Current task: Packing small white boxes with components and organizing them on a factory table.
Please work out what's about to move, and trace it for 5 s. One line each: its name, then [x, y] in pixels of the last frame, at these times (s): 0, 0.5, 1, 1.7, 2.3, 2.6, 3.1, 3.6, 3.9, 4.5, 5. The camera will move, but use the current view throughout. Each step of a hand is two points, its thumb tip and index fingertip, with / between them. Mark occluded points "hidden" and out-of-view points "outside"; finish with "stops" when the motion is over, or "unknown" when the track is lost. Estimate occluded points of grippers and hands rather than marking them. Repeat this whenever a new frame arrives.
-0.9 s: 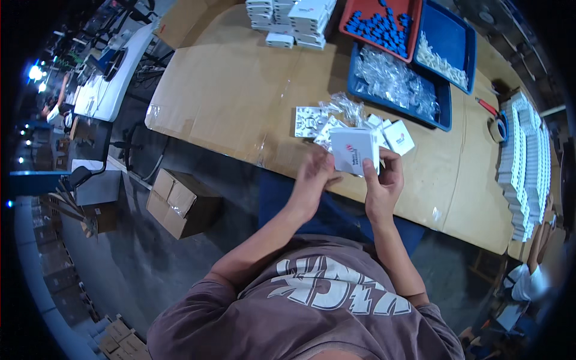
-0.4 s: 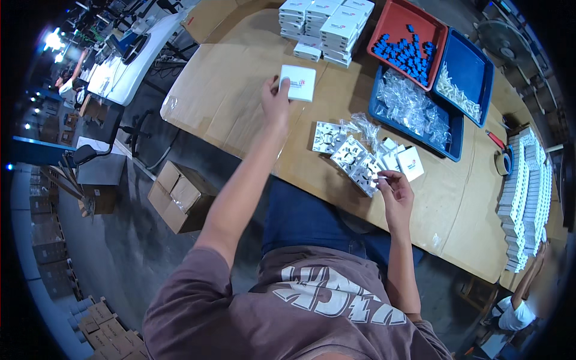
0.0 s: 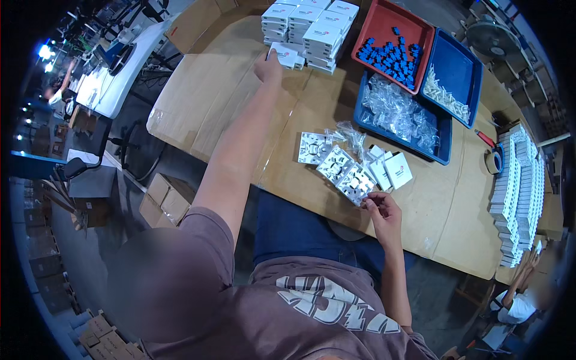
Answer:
white box base with components: [356, 184] [356, 184] [356, 184] [356, 184] [356, 184] [356, 184] [353, 186] [351, 189] [350, 189] [358, 179] [366, 208]
white square lid with logo: [398, 170] [398, 170] [398, 170] [398, 170] [398, 171] [397, 183] [390, 195] [374, 189] [366, 192] [366, 189] [372, 215]
left hand: [274, 50]/[273, 56] [283, 47]/[273, 47] [303, 65]/[275, 50] [303, 70]/[276, 48] [333, 200]/[335, 164] [343, 196]/[357, 161] [343, 170]/[356, 156] [342, 168]/[366, 157] [343, 173]/[367, 159] [354, 184]/[365, 161] [373, 219]/[381, 188]
right hand: [369, 201]/[368, 196] [369, 201]/[367, 197] [392, 195]/[390, 191] [405, 188]/[409, 181] [390, 183]/[404, 168] [388, 199]/[405, 177] [407, 202]/[388, 182] [363, 206]/[379, 184] [353, 209]/[374, 186] [352, 209]/[374, 185] [396, 181]/[383, 190]

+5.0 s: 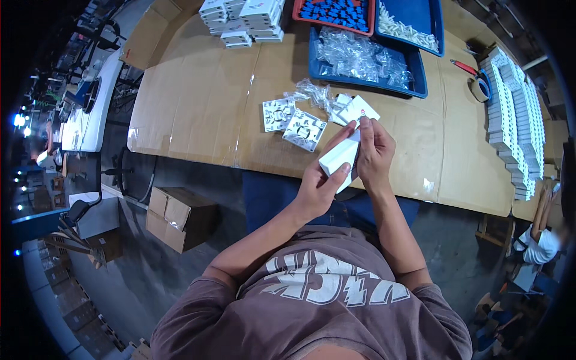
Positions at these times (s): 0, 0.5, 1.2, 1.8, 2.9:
white box base with components: [338, 157] [321, 130] [236, 32] [233, 30] hidden
white square lid with logo: [345, 162] [320, 128] [235, 27] [233, 26] hidden
white box base with components: [304, 130] [304, 130] [304, 130] [304, 130] [326, 132]
white square lid with logo: [360, 112] [360, 112] [360, 112] [360, 112] [380, 126]
left hand: [348, 166]/[349, 132] [313, 141]/[309, 131] [225, 35]/[224, 39] [233, 39]/[226, 42] [323, 155]/[306, 118]
right hand: [364, 121]/[354, 135] [362, 113]/[353, 117] [389, 135]/[386, 136] [378, 133]/[382, 128] [403, 127]/[375, 113]

